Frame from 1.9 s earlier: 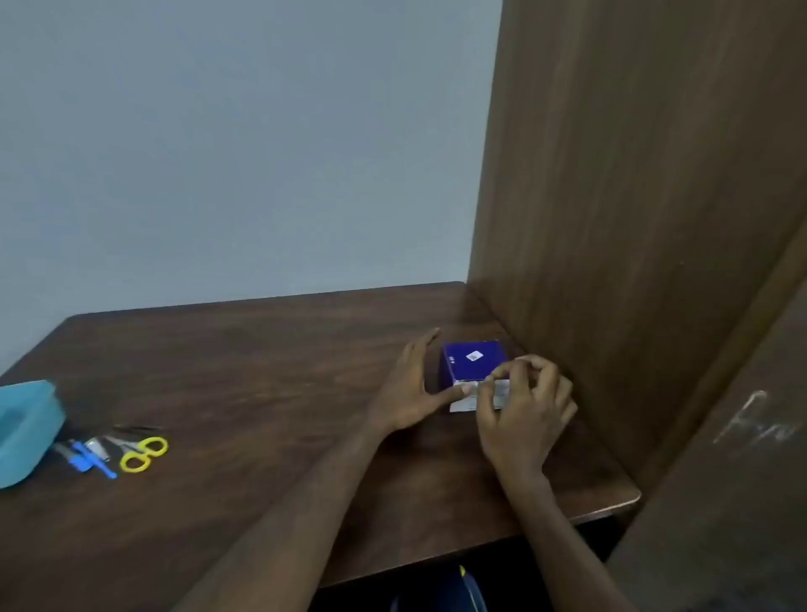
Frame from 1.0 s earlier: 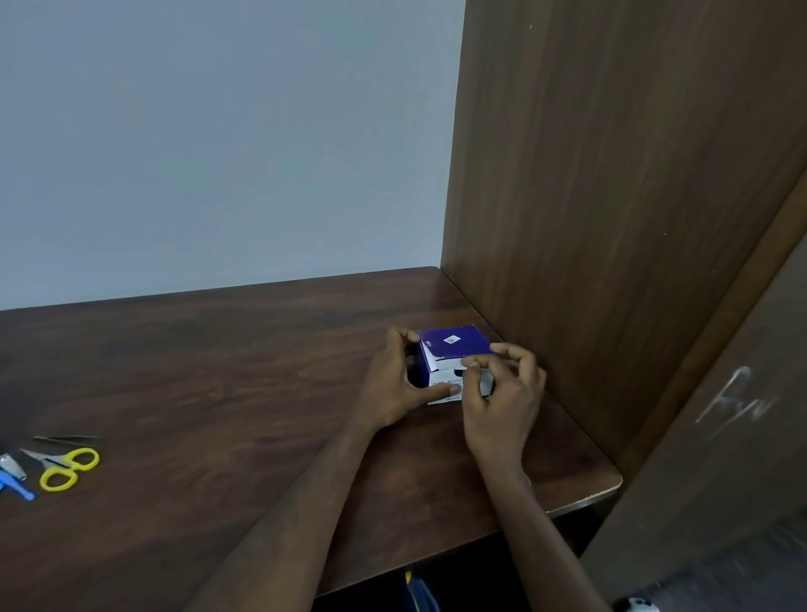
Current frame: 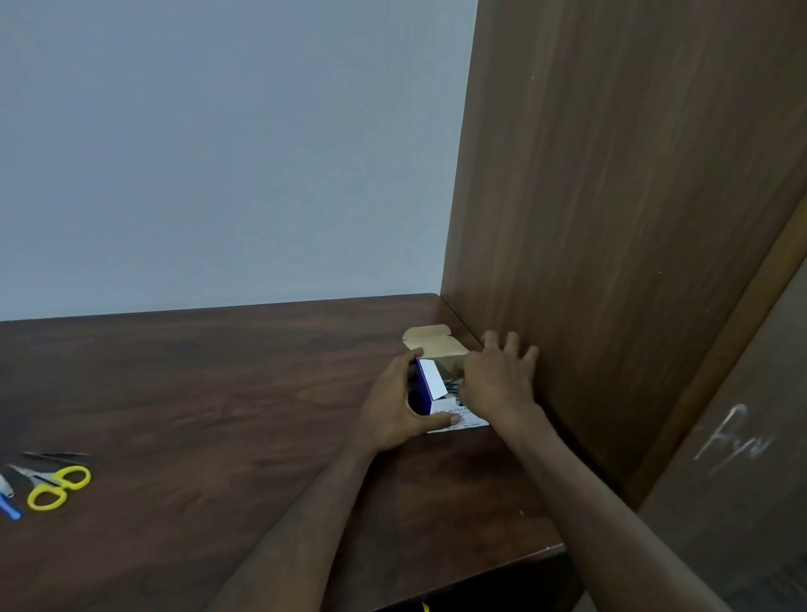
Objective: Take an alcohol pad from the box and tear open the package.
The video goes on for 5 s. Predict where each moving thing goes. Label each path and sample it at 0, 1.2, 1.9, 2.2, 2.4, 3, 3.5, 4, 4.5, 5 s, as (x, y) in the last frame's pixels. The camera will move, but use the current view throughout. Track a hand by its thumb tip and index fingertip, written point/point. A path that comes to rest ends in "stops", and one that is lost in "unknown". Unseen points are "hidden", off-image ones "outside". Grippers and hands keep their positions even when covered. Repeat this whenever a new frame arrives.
small white printed pad packet: hidden (514, 375) (506, 367) (500, 375) (494, 376) (500, 376) (486, 365) (440, 371) (247, 369) (260, 367)
left hand: (460, 419)/(421, 349) (458, 418)/(407, 329) (431, 369)/(436, 362) (433, 367)/(430, 378) (426, 362)/(429, 378) (448, 392)/(434, 364) (439, 396)/(429, 350) (392, 380)/(396, 354) (219, 388)/(232, 348) (250, 377)/(256, 358)
right hand: (463, 383)/(466, 364) (526, 387)/(524, 380) (516, 379)/(512, 375) (510, 386)/(508, 383) (500, 387)/(500, 384) (507, 388)/(507, 383) (493, 377)/(492, 370) (459, 388)/(460, 376) (262, 371)/(256, 363) (271, 369)/(272, 346)

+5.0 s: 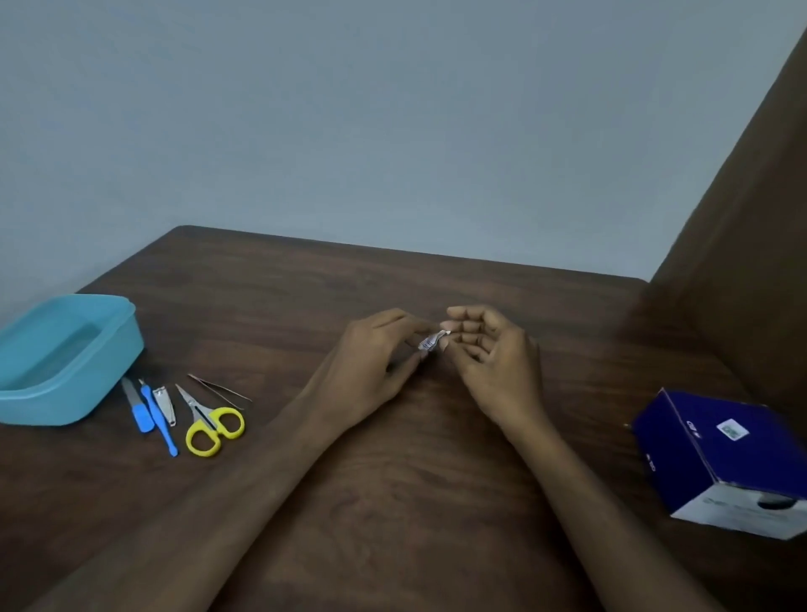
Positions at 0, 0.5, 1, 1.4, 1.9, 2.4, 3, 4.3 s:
small white printed pad packet: (432, 341) (432, 344) (430, 358) (438, 350) (431, 344) (422, 338) stops
left hand: (421, 352)/(432, 329) (426, 349)/(431, 321) (437, 382)/(448, 315) (431, 373)/(446, 328) (441, 370)/(436, 322) (426, 358)/(427, 316) stops
right hand: (443, 345)/(451, 316) (438, 341)/(452, 317) (445, 357)/(458, 315) (459, 341)/(472, 332) (443, 331)/(465, 335) (450, 336)/(451, 335) (438, 342)/(441, 340) (480, 323)/(483, 316)

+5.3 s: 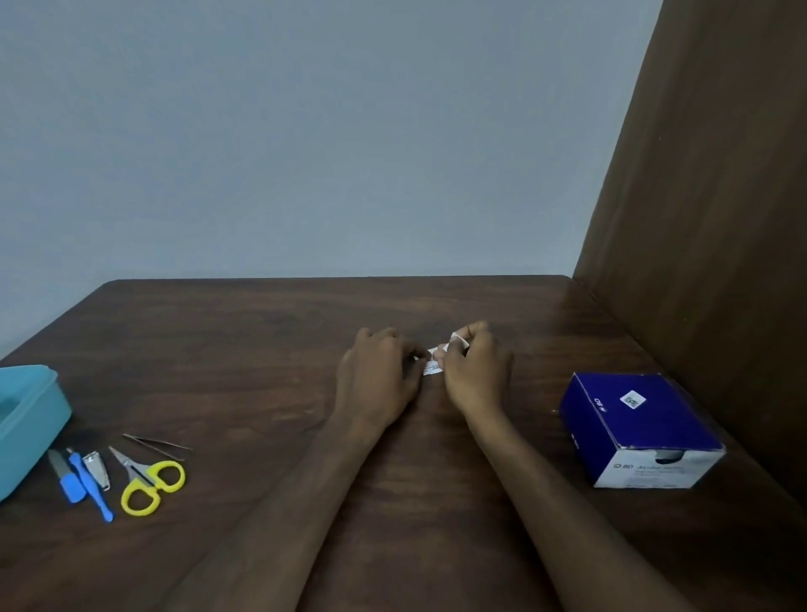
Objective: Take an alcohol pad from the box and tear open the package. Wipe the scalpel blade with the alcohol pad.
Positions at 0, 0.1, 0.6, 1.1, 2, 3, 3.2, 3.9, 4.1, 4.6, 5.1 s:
white square alcohol pad: (458, 339) (458, 338) (328, 391) (272, 404) (293, 408) (293, 411) (296, 409) (316, 364) (358, 344) (356, 342) (368, 340)
metal blade with blue handle: (67, 477) (67, 477) (67, 477) hidden hidden (85, 443) (86, 447) (277, 329) (333, 319) (361, 331) (351, 331)
left hand: (424, 355)/(426, 349) (419, 354)/(423, 346) (232, 405)/(235, 398) (106, 457)/(104, 439) (125, 449)/(103, 431) (79, 459)/(89, 462) (85, 462)/(85, 457) (264, 345)/(269, 347) (322, 331)/(323, 347) (344, 353)/(347, 358) (338, 348)/(342, 351)
right hand: (463, 341)/(457, 341) (457, 339)/(454, 340) (332, 388)/(326, 388) (277, 402)/(271, 401) (296, 403)/(291, 402) (296, 405)/(291, 406) (299, 400)/(294, 401) (317, 363)/(320, 356) (357, 345)/(362, 344) (357, 343)/(367, 344) (367, 338)/(373, 336)

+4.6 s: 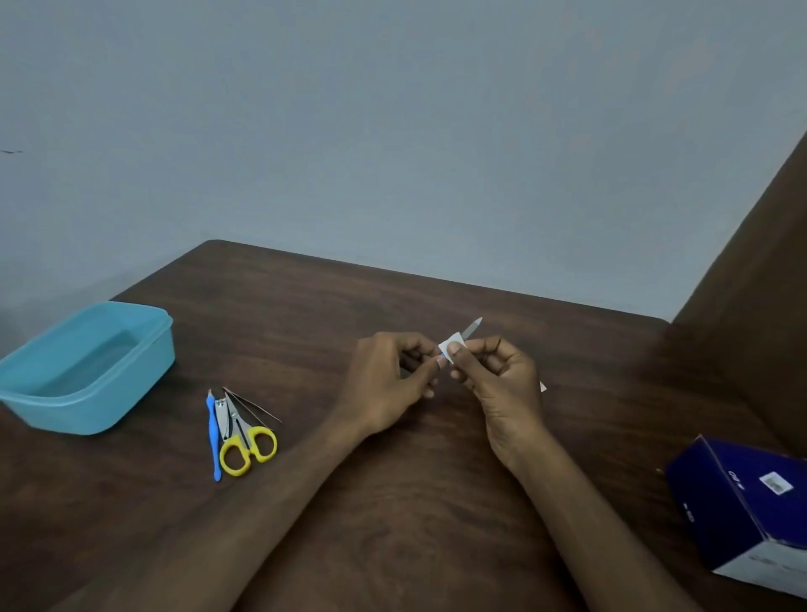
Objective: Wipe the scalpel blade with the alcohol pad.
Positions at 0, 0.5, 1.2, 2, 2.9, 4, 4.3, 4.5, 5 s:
white square alcohol pad: (451, 347) (462, 347) (470, 341) (475, 338) (488, 339) (486, 335) (480, 338) (492, 334) (487, 334)
right hand: (452, 348)/(463, 351) (462, 345)/(468, 344) (470, 340)/(476, 341) (473, 338)/(488, 340) (489, 331)/(493, 332) (481, 329)/(494, 342) (477, 332)/(488, 344) (488, 328)/(499, 342) (486, 327)/(501, 341)

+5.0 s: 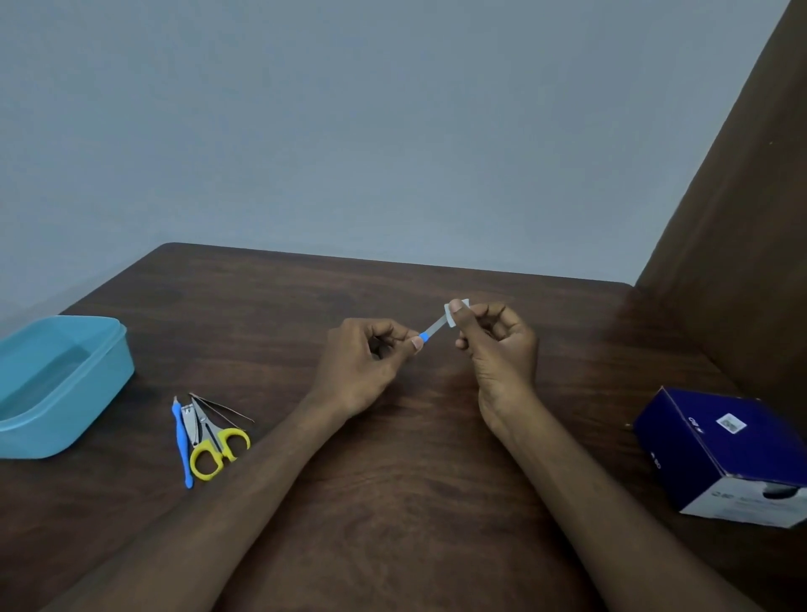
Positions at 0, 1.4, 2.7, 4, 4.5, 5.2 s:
white square alcohol pad: (455, 312) (462, 313) (462, 320) (432, 335) (441, 327) (444, 329)
right hand: (454, 305)/(469, 317) (458, 307)/(472, 321) (459, 309)/(473, 327) (431, 328)/(439, 336) (443, 325)/(446, 328) (444, 330)/(446, 332)

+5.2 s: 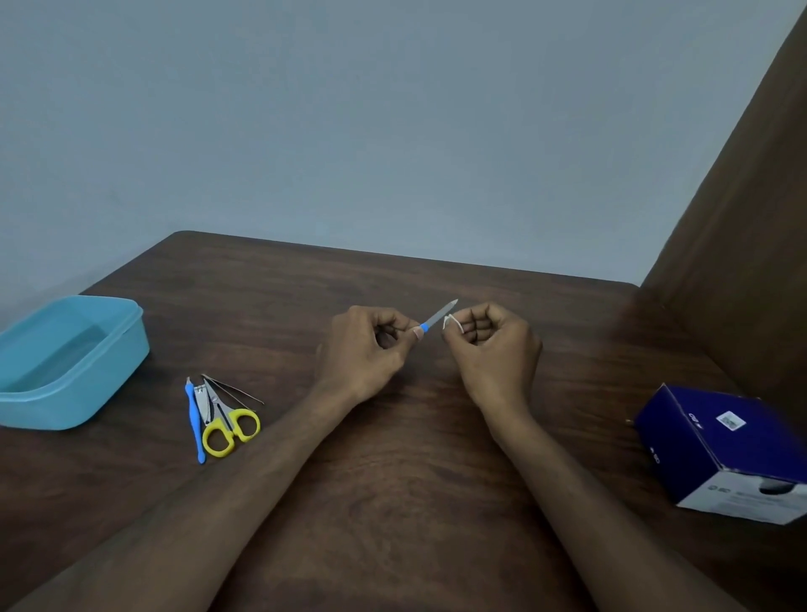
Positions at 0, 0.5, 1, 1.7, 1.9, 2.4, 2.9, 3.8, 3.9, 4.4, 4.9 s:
white square alcohol pad: (451, 322) (464, 306) (463, 301) (456, 311) (460, 309) (436, 316) (436, 318) (446, 315) (441, 313) (451, 311) (460, 308)
left hand: (423, 324)/(418, 332) (421, 330)/(418, 335) (419, 324)/(413, 333) (433, 351)/(417, 344) (429, 341)/(422, 332) (422, 330)/(420, 331) stops
right hand: (451, 323)/(453, 325) (467, 300)/(471, 308) (465, 295)/(472, 305) (455, 309)/(463, 314) (458, 310)/(464, 314) (434, 312)/(442, 317) (440, 313)/(446, 319) (456, 314)/(455, 317) (451, 318)/(450, 320) (460, 319)/(455, 315) (474, 318)/(464, 311)

